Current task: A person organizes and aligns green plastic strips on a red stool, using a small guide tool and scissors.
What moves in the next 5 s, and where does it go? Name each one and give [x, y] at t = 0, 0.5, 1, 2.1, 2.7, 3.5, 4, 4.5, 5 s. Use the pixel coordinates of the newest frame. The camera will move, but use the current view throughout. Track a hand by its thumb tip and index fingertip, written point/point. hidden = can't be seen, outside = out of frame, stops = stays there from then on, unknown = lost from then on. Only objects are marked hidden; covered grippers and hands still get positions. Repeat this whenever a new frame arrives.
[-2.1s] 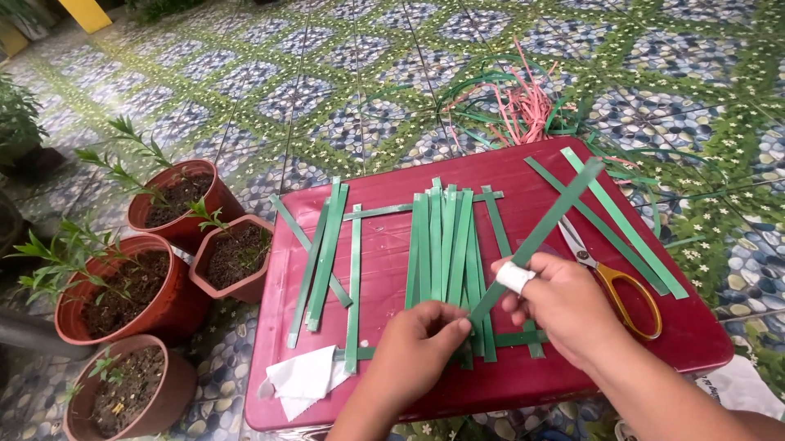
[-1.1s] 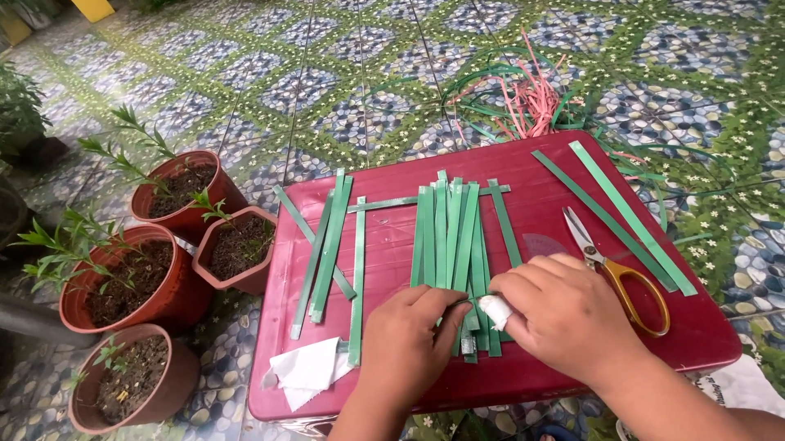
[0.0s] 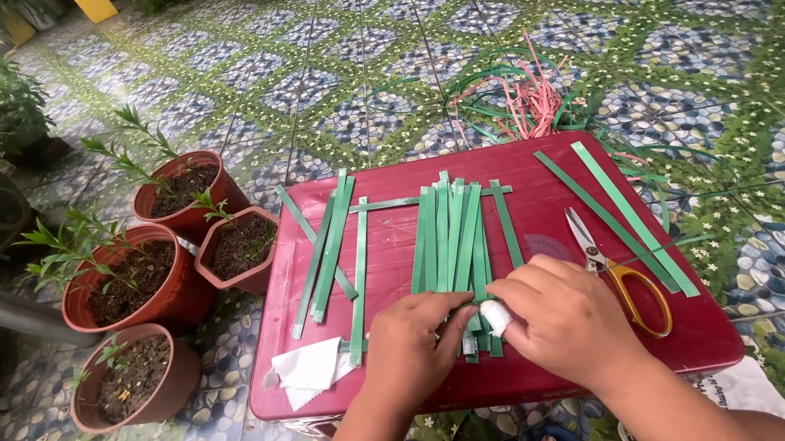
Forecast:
green plastic strip: [580, 272] [572, 282] [563, 275] [548, 275] [576, 277] [542, 278] [540, 283] [517, 285] [509, 292]
left hand: [471, 310]/[468, 298] [474, 308]/[473, 290] [470, 312]/[466, 302] [458, 301]/[454, 307] [454, 310]/[447, 329] [458, 309]/[433, 327] [470, 309]/[446, 324] [457, 300]/[433, 322] [464, 305]/[437, 327]
right hand: [510, 300]/[498, 298] [507, 291]/[506, 279] [501, 308]/[489, 300] [500, 293]/[494, 285] [497, 299]/[487, 291] [504, 297]/[490, 294] [504, 298]/[486, 294] [508, 294]/[493, 289] [501, 296]/[489, 298]

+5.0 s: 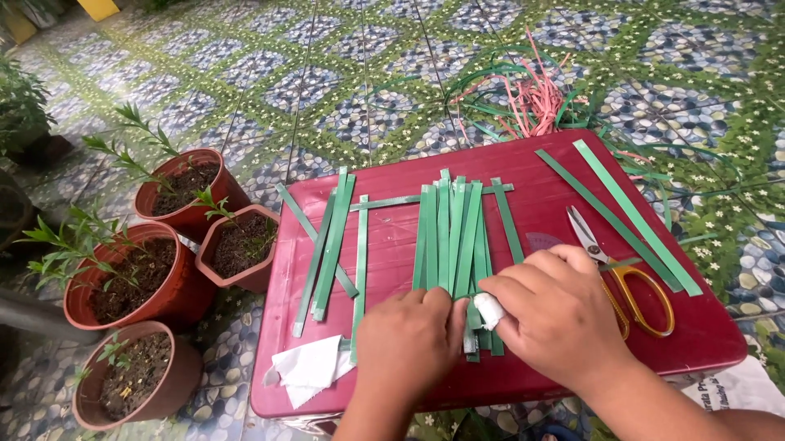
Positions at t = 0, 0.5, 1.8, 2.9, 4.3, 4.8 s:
green plastic strip: [509, 288] [478, 300] [448, 305] [430, 280] [461, 200] [579, 269]
left hand: [463, 302]/[436, 323] [468, 307]/[438, 333] [471, 303]/[441, 332] [427, 285]/[418, 277] [406, 282]/[418, 264] [460, 303]/[461, 290]
right hand: [501, 292]/[488, 294] [500, 301]/[485, 301] [493, 298]/[490, 297] [527, 278]/[515, 262] [555, 242]/[597, 189] [505, 305]/[477, 285]

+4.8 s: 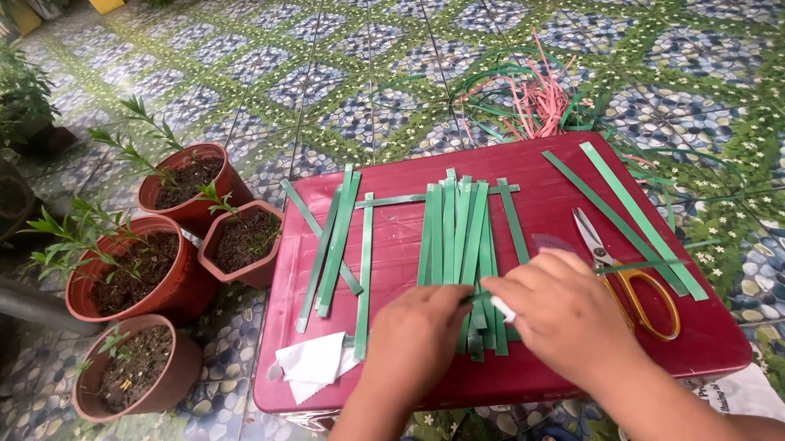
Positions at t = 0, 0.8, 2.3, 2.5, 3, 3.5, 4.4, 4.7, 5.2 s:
green plastic strip: [589, 272] [571, 284] [593, 278] [549, 283] [553, 284] [510, 288] [495, 293] [470, 304] [479, 307]
left hand: [468, 303]/[469, 291] [475, 305]/[476, 292] [452, 326]/[460, 324] [471, 310]/[442, 331] [452, 314]/[454, 322] [456, 300]/[437, 315] [458, 299]/[438, 316] [462, 314]/[449, 330] [455, 327]/[459, 331]
right hand: [513, 306]/[486, 285] [520, 306]/[494, 290] [507, 310]/[497, 304] [518, 304]/[508, 305] [510, 310]/[493, 295] [517, 299]/[510, 299] [516, 293]/[514, 301] [496, 301]/[502, 314] [503, 301]/[510, 314]

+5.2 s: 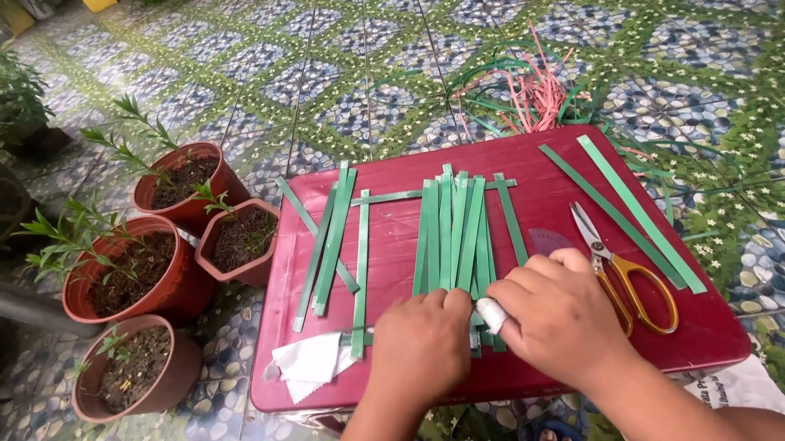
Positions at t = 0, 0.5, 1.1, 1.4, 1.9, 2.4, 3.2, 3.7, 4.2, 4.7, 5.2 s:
green plastic strip: [472, 303] [468, 299] [462, 299] [419, 315] [436, 304] [411, 306] [394, 304] [398, 306] [412, 311] [408, 316] [406, 310]
left hand: [448, 323]/[452, 327] [471, 303]/[444, 321] [452, 307]/[447, 321] [444, 310]/[440, 319] [465, 303]/[447, 319] [464, 301]/[439, 321] [454, 292]/[433, 318] [464, 294]/[439, 322] [467, 305]/[454, 324] [467, 299]/[452, 320] [469, 297]/[458, 305]
right hand: [496, 297]/[502, 309] [498, 296]/[499, 302] [496, 299]/[488, 295] [493, 296]/[518, 316] [499, 296]/[492, 294] [494, 297]/[491, 294] [515, 289]/[517, 277] [520, 281]/[536, 295] [496, 298]/[510, 298] [497, 297]/[507, 302] [504, 294]/[498, 275]

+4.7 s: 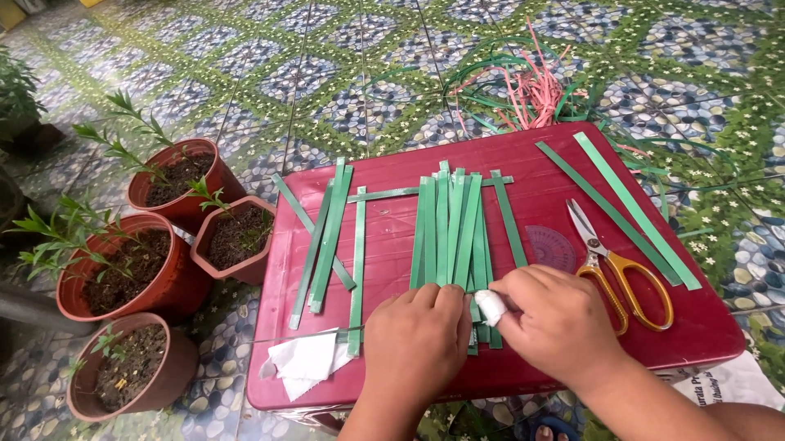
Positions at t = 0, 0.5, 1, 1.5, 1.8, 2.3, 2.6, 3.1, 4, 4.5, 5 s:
green plastic strip: [405, 314] [403, 308] [407, 309] [448, 259] [462, 251] [470, 247] [468, 245] [476, 244] [582, 266] [527, 288] [522, 291]
left hand: [464, 297]/[449, 318] [466, 295]/[455, 303] [467, 295]/[452, 312] [397, 275]/[393, 268] [376, 270]/[373, 262] [376, 263]/[377, 256] [376, 267]/[377, 255] [382, 269]/[383, 256] [412, 299]/[435, 279] [442, 314]/[445, 329] [443, 315]/[439, 326]
right hand: [494, 295]/[504, 300] [501, 292]/[495, 273] [496, 289]/[503, 287] [578, 254]/[559, 232] [594, 234]/[586, 216] [597, 228]/[589, 207] [592, 225]/[588, 201] [613, 226]/[601, 197] [506, 293]/[481, 271] [493, 305]/[478, 292] [496, 300]/[485, 296]

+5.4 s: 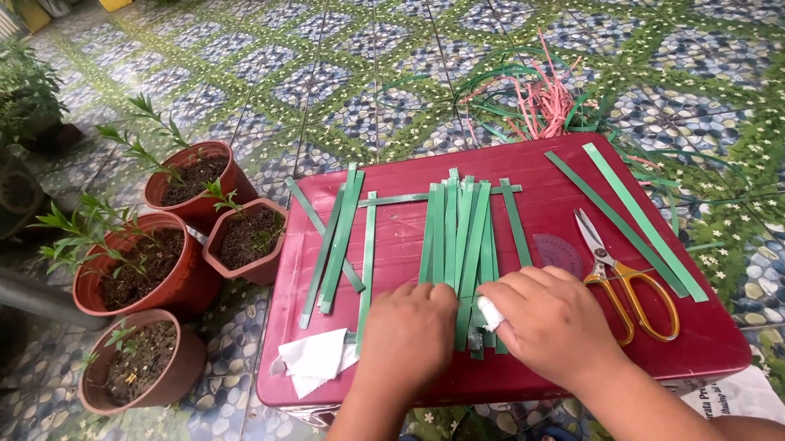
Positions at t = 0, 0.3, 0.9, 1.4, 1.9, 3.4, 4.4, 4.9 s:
green plastic strip: [509, 294] [513, 303] [494, 302] [477, 309] [465, 305] [446, 305] [433, 311] [422, 298]
left hand: [437, 312]/[437, 319] [455, 316]/[447, 328] [452, 315]/[443, 327] [456, 318]/[448, 330] [459, 311]/[447, 327] [454, 305]/[439, 323] [467, 305]/[443, 332] [454, 295]/[437, 308]
right hand: [497, 309]/[484, 294] [501, 313]/[486, 302] [495, 307]/[484, 300] [501, 308]/[487, 305] [495, 308]/[479, 297] [494, 300]/[486, 295] [490, 306]/[495, 310] [504, 292]/[493, 285]

